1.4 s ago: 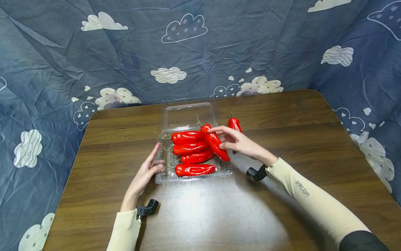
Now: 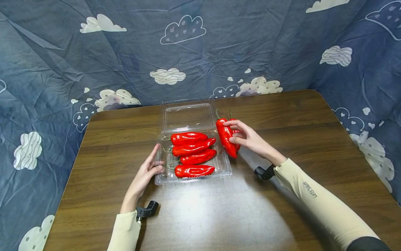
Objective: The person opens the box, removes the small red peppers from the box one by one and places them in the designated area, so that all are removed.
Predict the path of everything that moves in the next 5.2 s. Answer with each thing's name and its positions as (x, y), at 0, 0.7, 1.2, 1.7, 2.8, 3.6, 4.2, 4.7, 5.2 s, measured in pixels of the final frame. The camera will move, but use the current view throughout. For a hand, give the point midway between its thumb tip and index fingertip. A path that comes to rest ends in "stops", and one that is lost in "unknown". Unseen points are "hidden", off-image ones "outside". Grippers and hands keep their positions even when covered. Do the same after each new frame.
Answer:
red pepper: (226, 137) (234, 135) (239, 134) (243, 132) (247, 133) (244, 134) stops
right hand: (232, 132) (239, 129) (244, 127) (248, 125) (252, 126) (249, 127) (251, 125) (248, 121) (238, 125)

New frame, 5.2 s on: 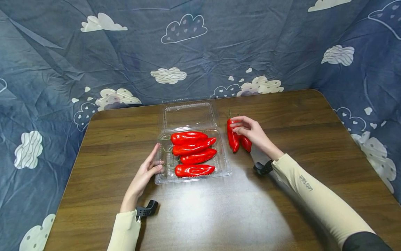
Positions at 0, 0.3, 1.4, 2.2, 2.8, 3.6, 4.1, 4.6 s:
red pepper: (190, 149) (190, 149) (190, 149) (190, 149) (189, 149) (192, 157) (194, 162) (194, 163)
right hand: (239, 125) (234, 126) (212, 135) (201, 141) (198, 147) (199, 153) (198, 158) (197, 162)

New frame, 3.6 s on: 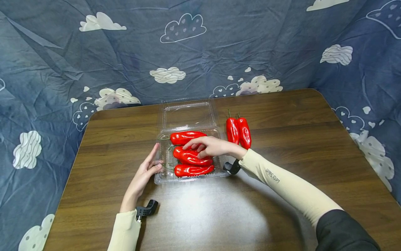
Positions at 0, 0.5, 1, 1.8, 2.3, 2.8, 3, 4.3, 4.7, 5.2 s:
red pepper: (191, 156) (193, 161) (193, 162) (198, 159) (202, 152) (209, 146) (211, 144) (232, 136) (236, 135) (242, 133)
right hand: (198, 153) (197, 158) (197, 162) (201, 158) (206, 149) (212, 143) (215, 141) (236, 131) (240, 130) (246, 128)

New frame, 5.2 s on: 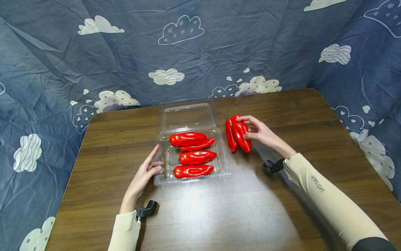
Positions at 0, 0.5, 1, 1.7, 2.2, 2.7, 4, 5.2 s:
red pepper: (241, 133) (247, 131) (252, 130) stops
right hand: (246, 128) (251, 126) (257, 124) (260, 124) (259, 126) (258, 125) (252, 119) (226, 126)

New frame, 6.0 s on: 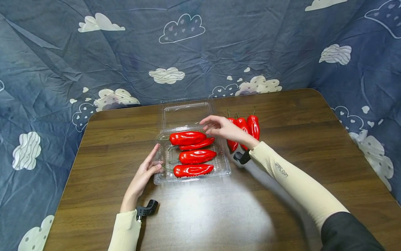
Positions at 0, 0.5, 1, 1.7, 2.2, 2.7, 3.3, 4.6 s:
red pepper: (187, 138) (187, 138) (187, 138) (187, 144) (187, 145) (190, 144) (191, 143) (210, 134)
right hand: (210, 128) (203, 130) (196, 132) (192, 143) (190, 146) (193, 144) (194, 142) (214, 130)

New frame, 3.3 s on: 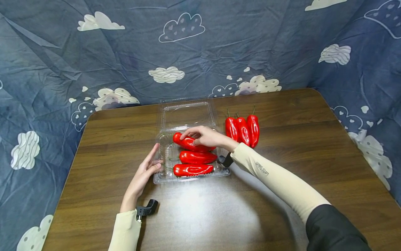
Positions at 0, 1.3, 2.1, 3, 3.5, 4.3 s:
red pepper: (191, 143) (210, 133) (224, 131) (239, 132) (246, 131) (256, 127)
right hand: (194, 141) (214, 129) (228, 126) (243, 126) (250, 124) (261, 119)

